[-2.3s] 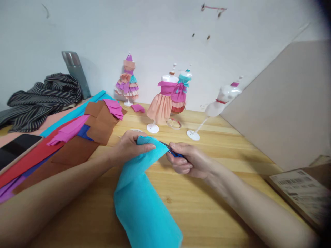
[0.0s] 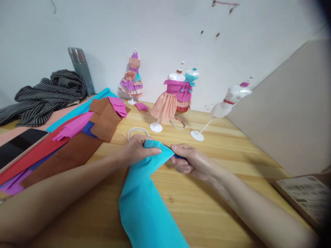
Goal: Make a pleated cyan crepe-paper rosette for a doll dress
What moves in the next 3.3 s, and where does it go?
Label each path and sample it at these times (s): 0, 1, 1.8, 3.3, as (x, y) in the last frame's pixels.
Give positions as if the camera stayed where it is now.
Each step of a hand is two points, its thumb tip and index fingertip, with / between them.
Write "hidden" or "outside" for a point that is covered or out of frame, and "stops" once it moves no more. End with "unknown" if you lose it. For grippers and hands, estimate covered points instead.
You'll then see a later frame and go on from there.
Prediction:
blue thread snips: (177, 155) (178, 155) (177, 155) (172, 144)
right hand: (168, 146)/(175, 161) (170, 145)/(173, 163) (169, 145)/(172, 163) (163, 153)/(166, 152)

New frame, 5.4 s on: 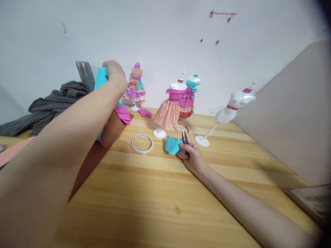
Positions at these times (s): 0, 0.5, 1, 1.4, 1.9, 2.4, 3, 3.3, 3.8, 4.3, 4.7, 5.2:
large cyan crepe-paper sheet: hidden hidden hidden (90, 126) (100, 135) stops
narrow cyan crepe-paper strip: (173, 145) (172, 145) (172, 146) (172, 146) (169, 153) (164, 161) (171, 167) (172, 168) (168, 157) (166, 163) (163, 156) (164, 161)
blue thread snips: (185, 139) (185, 138) (184, 139) (184, 139) (182, 147) (175, 154) (173, 150) (179, 151) hidden hidden hidden (177, 151)
right hand: (178, 145)/(185, 149) (178, 145)/(184, 148) (178, 145)/(184, 148) (178, 145)/(183, 148) (175, 153)/(176, 154) (168, 158)/(172, 161) (174, 151)/(174, 147) (172, 150)/(172, 154) (170, 152)/(169, 151) (169, 155)/(168, 145) (167, 159)/(166, 154) (167, 159)/(165, 158)

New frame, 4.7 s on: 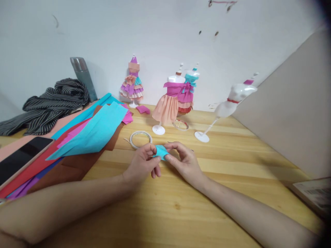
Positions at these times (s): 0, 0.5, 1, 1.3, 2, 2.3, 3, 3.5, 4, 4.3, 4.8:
narrow cyan crepe-paper strip: (161, 152) (163, 157) (167, 156) (169, 160) (179, 165) (182, 163) (185, 155) (192, 152) (169, 180) (168, 181) (164, 169)
left hand: (164, 157)/(156, 156) (169, 158)/(162, 160) (167, 155)/(161, 163) (170, 161)/(163, 165) (165, 166)/(165, 165) (164, 170)/(163, 170) (168, 167)/(161, 168) (167, 165)/(161, 167) (159, 155)/(163, 146) (156, 149)/(161, 146) (170, 162)/(164, 154)
right hand: (166, 155)/(165, 150) (165, 155)/(164, 154) (171, 152)/(167, 146) (176, 142)/(175, 142) (196, 146)/(191, 149) (203, 138)/(198, 141) (209, 126)/(205, 131) (225, 123)/(220, 128) (180, 199)/(179, 203) (161, 166)/(163, 170) (163, 158)/(162, 148)

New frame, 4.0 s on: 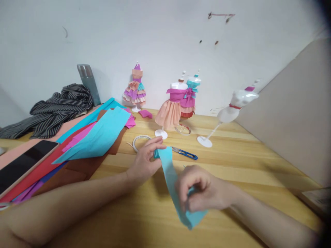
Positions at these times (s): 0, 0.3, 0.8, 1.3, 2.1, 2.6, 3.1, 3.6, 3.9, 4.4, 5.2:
narrow cyan crepe-paper strip: (173, 186) (172, 187) (168, 175) (166, 170) (166, 167) (164, 167) (163, 169) (163, 169) (163, 168) (165, 166) (164, 165)
left hand: (162, 160)/(166, 151) (160, 154)/(165, 151) (174, 167)/(168, 159) (169, 158)/(163, 159) (167, 155)/(164, 152) (159, 143)/(162, 151) (168, 149)/(157, 162) (167, 151)/(156, 162) (164, 148)/(156, 161) (170, 159)/(163, 163) (169, 154)/(159, 163)
right hand: (185, 206)/(185, 210) (165, 171)/(166, 175) (167, 163)/(165, 153) (170, 154)/(171, 158) (172, 155)/(169, 154) (172, 157)/(168, 156) (171, 158)/(166, 159) (174, 154)/(167, 161) (169, 157)/(171, 164) (174, 153)/(171, 158) (173, 157)/(170, 146)

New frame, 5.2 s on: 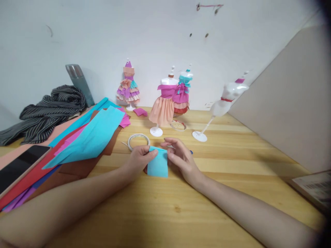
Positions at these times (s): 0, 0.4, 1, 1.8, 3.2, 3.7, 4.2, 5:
narrow cyan crepe-paper strip: (158, 163) (158, 165) (162, 151) (155, 136) (158, 132) stops
left hand: (162, 151)/(154, 161) (161, 152)/(155, 162) (156, 141)/(154, 131) (162, 106)/(161, 112) (160, 112)/(156, 113) (158, 114)/(158, 111) (160, 113)/(158, 106) (159, 111)/(159, 114)
right hand: (166, 154)/(164, 143) (165, 154)/(163, 155) (173, 132)/(174, 135) (168, 112)/(170, 112) (168, 114)/(171, 113) (169, 115)/(169, 112) (168, 113)/(171, 111) (168, 112)/(170, 115)

